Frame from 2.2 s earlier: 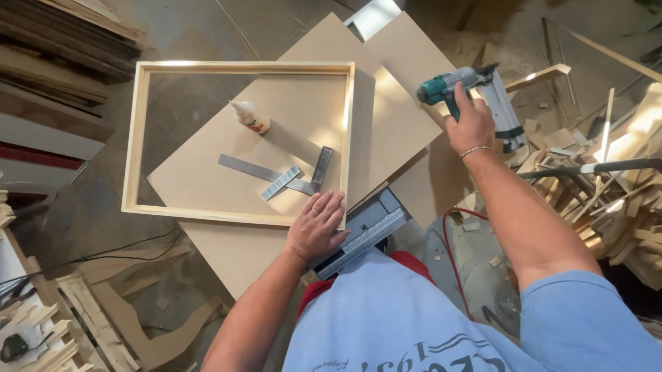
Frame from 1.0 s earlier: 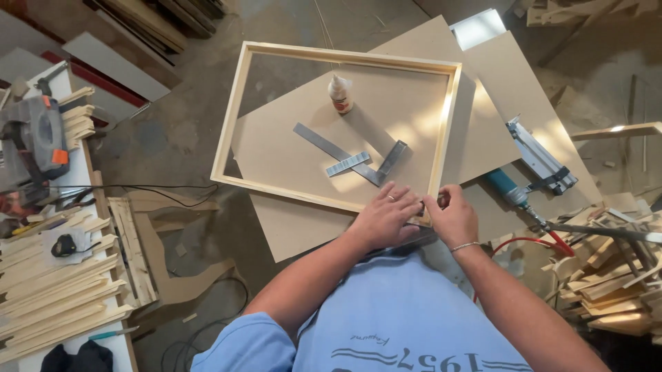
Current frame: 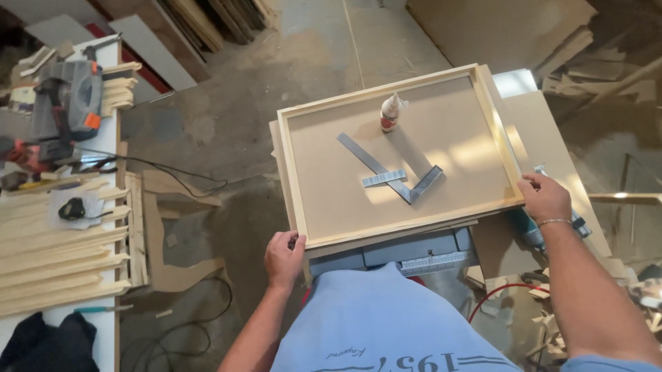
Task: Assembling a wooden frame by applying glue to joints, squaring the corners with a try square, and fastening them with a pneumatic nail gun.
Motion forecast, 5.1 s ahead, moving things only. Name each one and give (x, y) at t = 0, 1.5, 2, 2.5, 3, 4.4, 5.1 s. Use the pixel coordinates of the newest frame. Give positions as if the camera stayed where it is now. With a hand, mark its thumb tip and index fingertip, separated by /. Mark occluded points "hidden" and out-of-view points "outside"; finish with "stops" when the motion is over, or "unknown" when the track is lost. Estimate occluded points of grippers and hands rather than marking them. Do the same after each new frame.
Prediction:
rectangular wooden frame: (395, 157) (404, 160) (444, 164) (427, 137) (415, 116) (433, 78) (396, 176)
left hand: (301, 237)/(299, 235) (299, 254)/(297, 254) (263, 232)/(248, 223) (243, 187)/(219, 172) (204, 143)/(191, 127) (143, 64)/(148, 55) (217, 111)/(248, 126)
right hand: (524, 180)/(524, 178) (539, 199)/(537, 192) outside/(644, 132) (606, 100)/(619, 86) (616, 55)/(628, 40) outside (569, 103)/(556, 98)

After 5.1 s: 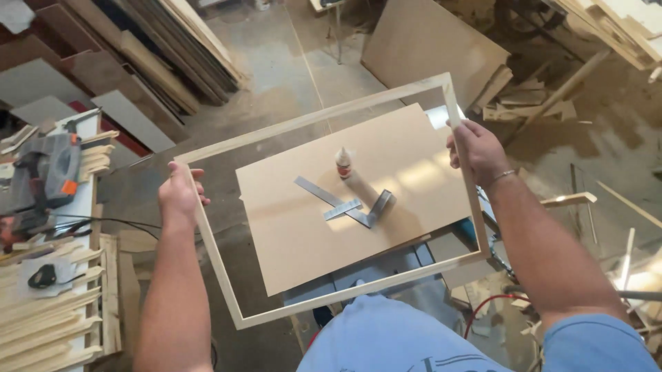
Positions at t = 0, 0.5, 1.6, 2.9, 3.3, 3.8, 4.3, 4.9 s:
rectangular wooden frame: (333, 202) (342, 177) (396, 141) (474, 187) (496, 199) (495, 204) (441, 150) (364, 201)
left hand: (171, 164)/(201, 174) (214, 241)/(229, 238) (309, 271)/(295, 259) (361, 289)/(342, 273) (357, 300)/(345, 282) (347, 303)/(340, 287) (234, 203)/(232, 178) (242, 217)/(240, 204)
right hand: (458, 128)/(450, 124) (471, 112)/(462, 118) (572, 59)/(553, 63) (574, 80)/(560, 84) (580, 83)/(564, 85) (579, 87)/(566, 85) (638, 34)/(633, 16) (501, 176)/(470, 175)

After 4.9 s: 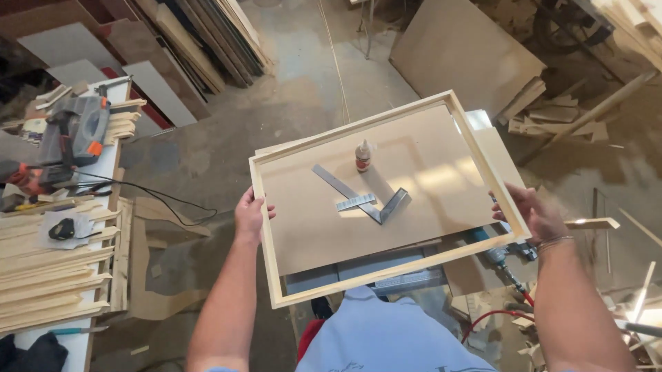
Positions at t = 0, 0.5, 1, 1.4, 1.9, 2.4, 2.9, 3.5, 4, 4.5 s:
rectangular wooden frame: (383, 198) (365, 185) stops
left hand: (260, 199)/(259, 186) (269, 187)/(260, 175) (272, 170)/(269, 163) (330, 129)/(329, 119) (343, 136)/(336, 136) (342, 135)/(334, 135) (341, 136)/(329, 133) (340, 136)/(330, 133) (336, 137)/(335, 123) (272, 246)/(267, 236)
right hand: (532, 190)/(497, 185) (464, 193)/(467, 187) (390, 256)/(391, 263) (372, 270)/(380, 262) (367, 272)/(372, 262) (366, 271)/(371, 260) (365, 274)/(371, 261) (363, 275)/(371, 263) (380, 278)/(391, 265) (484, 227)/(487, 228)

